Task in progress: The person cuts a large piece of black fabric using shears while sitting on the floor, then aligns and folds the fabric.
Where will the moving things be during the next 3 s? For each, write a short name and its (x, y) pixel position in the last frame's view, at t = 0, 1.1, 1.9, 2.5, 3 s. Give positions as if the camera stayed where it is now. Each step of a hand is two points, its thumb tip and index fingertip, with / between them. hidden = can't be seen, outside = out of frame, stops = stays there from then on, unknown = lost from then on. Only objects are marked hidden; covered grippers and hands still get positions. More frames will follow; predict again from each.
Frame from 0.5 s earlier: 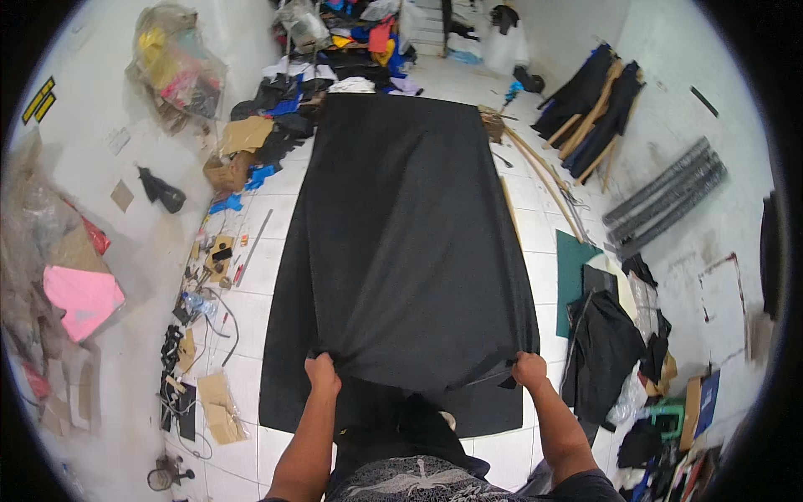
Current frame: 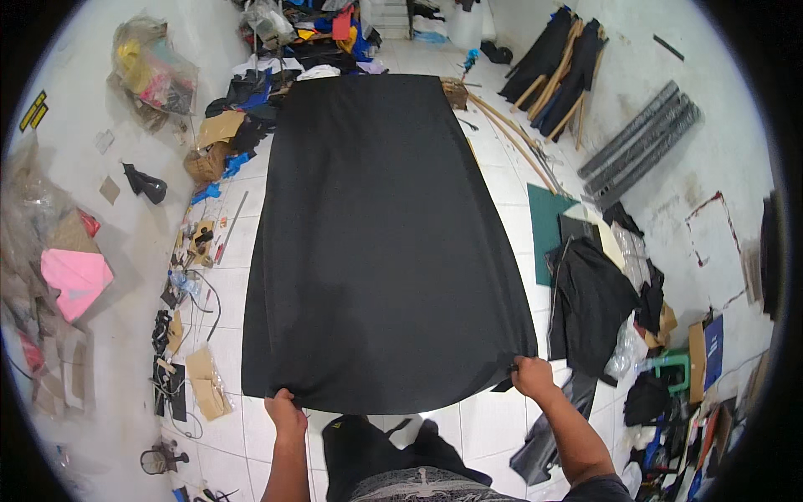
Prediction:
large black fabric sheet: (383, 245) (385, 306) (375, 298) (380, 300) (393, 302)
left hand: (291, 394)/(284, 388) (355, 391)/(350, 389) (317, 385)/(312, 385) (311, 381)/(310, 382) (332, 376)/(336, 381)
right hand: (516, 373)/(519, 369) (478, 373)/(478, 365) (500, 366)/(497, 357) (489, 371)/(493, 367) (418, 383)/(424, 375)

